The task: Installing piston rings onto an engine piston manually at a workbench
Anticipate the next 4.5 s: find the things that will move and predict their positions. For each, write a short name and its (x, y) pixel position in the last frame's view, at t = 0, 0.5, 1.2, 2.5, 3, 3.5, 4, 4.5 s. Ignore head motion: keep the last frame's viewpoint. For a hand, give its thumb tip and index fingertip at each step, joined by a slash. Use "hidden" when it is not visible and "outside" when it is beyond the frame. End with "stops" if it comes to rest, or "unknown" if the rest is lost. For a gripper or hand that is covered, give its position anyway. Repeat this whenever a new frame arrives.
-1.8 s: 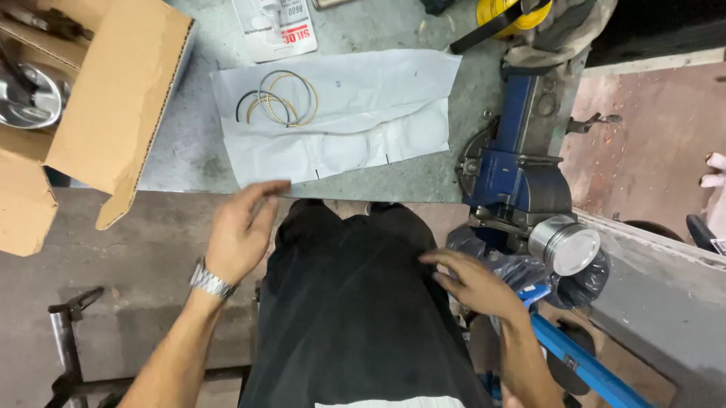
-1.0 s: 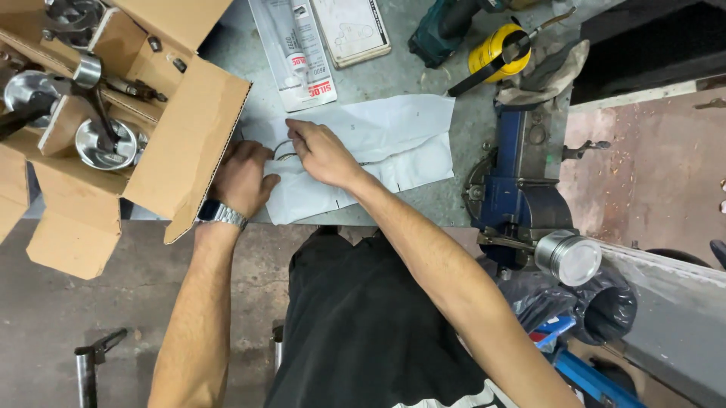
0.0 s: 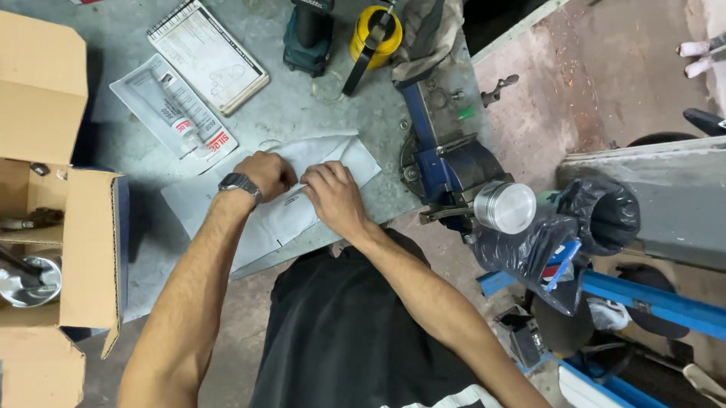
thin metal piston ring: hidden hidden hidden hidden (279, 161) (306, 194) (334, 234) (294, 284)
left hand: (285, 186)/(293, 183) (287, 189)/(286, 188) (258, 156)/(261, 153) unknown
right hand: (304, 186)/(302, 182) (305, 207)/(304, 171) (319, 216)/(319, 182) (280, 214)/(282, 170) (287, 218)/(281, 189) (350, 207)/(342, 202) (374, 241)/(375, 239) (346, 272)/(342, 264)

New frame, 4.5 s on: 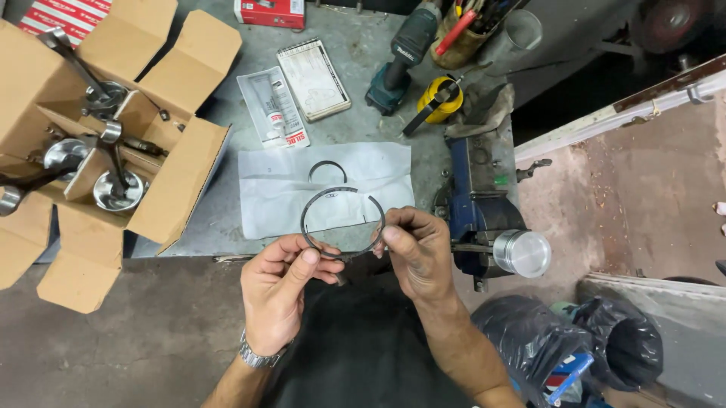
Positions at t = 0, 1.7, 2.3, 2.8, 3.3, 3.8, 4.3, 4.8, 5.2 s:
thin metal piston ring: (343, 223) hidden hidden hidden (431, 271) (415, 282) (488, 317) (564, 352) (545, 373)
right hand: (386, 230)/(381, 228) (417, 265)/(413, 234) unknown

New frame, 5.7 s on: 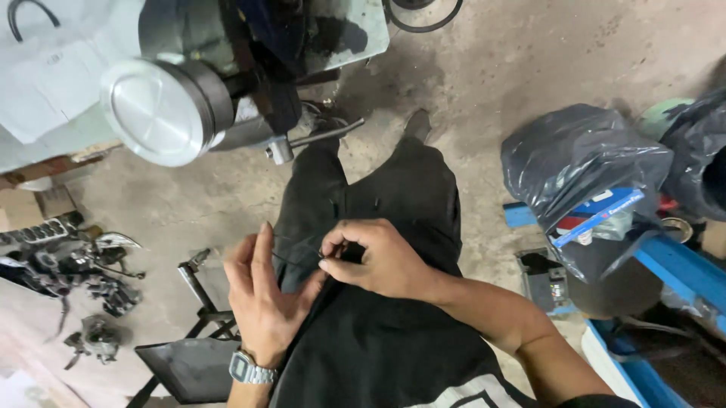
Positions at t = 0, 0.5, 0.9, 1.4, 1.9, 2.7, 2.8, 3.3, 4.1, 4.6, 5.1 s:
thin metal piston ring: (295, 264) (305, 236) (289, 231) (222, 225) (224, 249) (191, 239) (191, 238) (111, 196) (81, 175) (137, 199) (195, 219)
left hand: (321, 267)/(264, 229) (335, 255)/(278, 214) (321, 254)/(259, 211) (236, 245)/(193, 208) (233, 277)/(178, 242) (206, 289)/(115, 255) (201, 283)/(112, 252) (92, 260)/outside (31, 131)/(39, 121) (68, 170)/(82, 153) (154, 210)/(154, 202)
right hand: (322, 262)/(326, 256) (333, 234)/(334, 231) (319, 232)/(320, 229) (322, 197)/(318, 184) (256, 244)/(250, 215) (251, 246)/(254, 231) (250, 248)/(254, 230) (182, 212)/(177, 176) (157, 200)/(179, 166) (185, 222)/(193, 201) (204, 200)/(210, 202)

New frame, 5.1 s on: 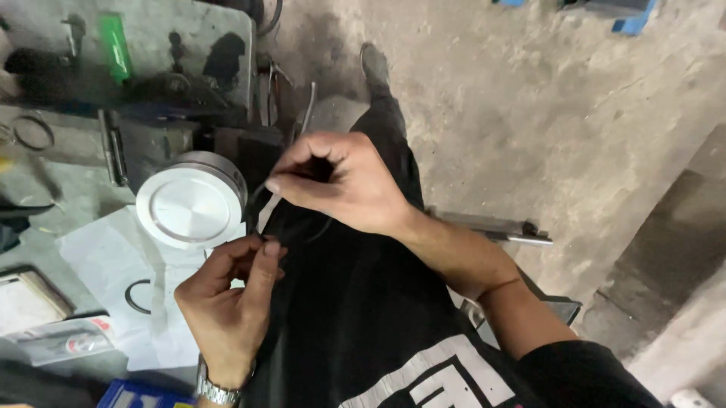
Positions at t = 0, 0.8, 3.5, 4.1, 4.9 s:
thin metal piston ring: (293, 212) (286, 195) hidden (172, 203) (162, 209)
left hand: (272, 244)/(268, 243) (267, 232)/(270, 233) (111, 248)/(108, 236) (95, 202)/(91, 193) (71, 178)/(81, 165)
right hand: (271, 181)/(276, 179) (240, 160)/(254, 165) (255, 216)/(263, 219) (220, 234)/(232, 229) (185, 168)/(191, 169)

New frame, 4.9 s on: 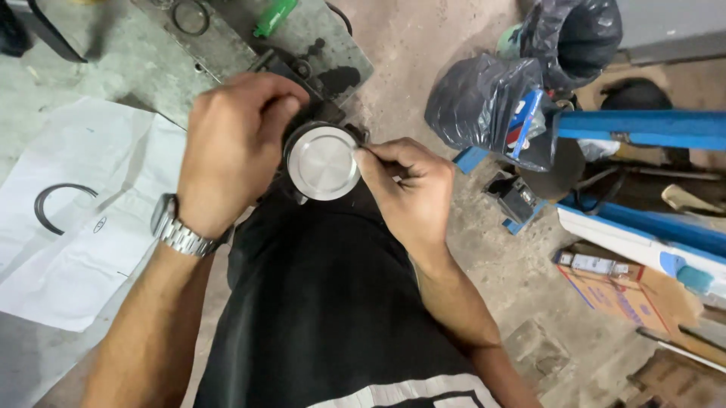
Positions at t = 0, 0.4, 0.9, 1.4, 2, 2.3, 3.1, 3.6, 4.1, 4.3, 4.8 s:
thin metal piston ring: (321, 161) (328, 155) (337, 164) (351, 163) (348, 170) (350, 170) (344, 170) (350, 165) (357, 168) stops
left hand: (286, 103)/(299, 100) (311, 121)/(312, 122) (359, 125)/(337, 130) (357, 128)/(326, 130) (341, 138)/(341, 140) (343, 143)/(334, 145) (322, 137)/(333, 140) (325, 136)/(337, 140) (316, 134)/(339, 146) (310, 134)/(333, 145) (327, 135)/(338, 144)
right hand: (360, 148)/(362, 152) (360, 151)/(362, 150) (365, 151)/(368, 160) (379, 153)/(381, 160) (380, 167)/(390, 178) (385, 164)/(402, 177) (380, 162)/(384, 173) (386, 160)/(392, 174) (392, 168)/(393, 176) stops

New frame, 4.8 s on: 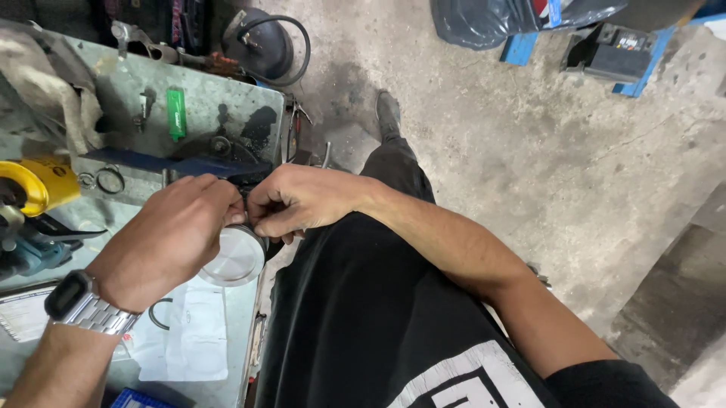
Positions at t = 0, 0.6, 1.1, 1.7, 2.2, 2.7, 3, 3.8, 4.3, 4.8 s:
thin metal piston ring: (233, 248) (243, 231) stops
left hand: (208, 223)/(220, 226) (261, 274)/(197, 223) unknown
right hand: (258, 232)/(268, 235) (275, 192)/(280, 191) (402, 115)/(407, 114) outside outside (483, 83)/(487, 83) (479, 67)/(475, 69) (491, 86)/(491, 90) (490, 78)/(489, 84) (489, 85)/(487, 93)

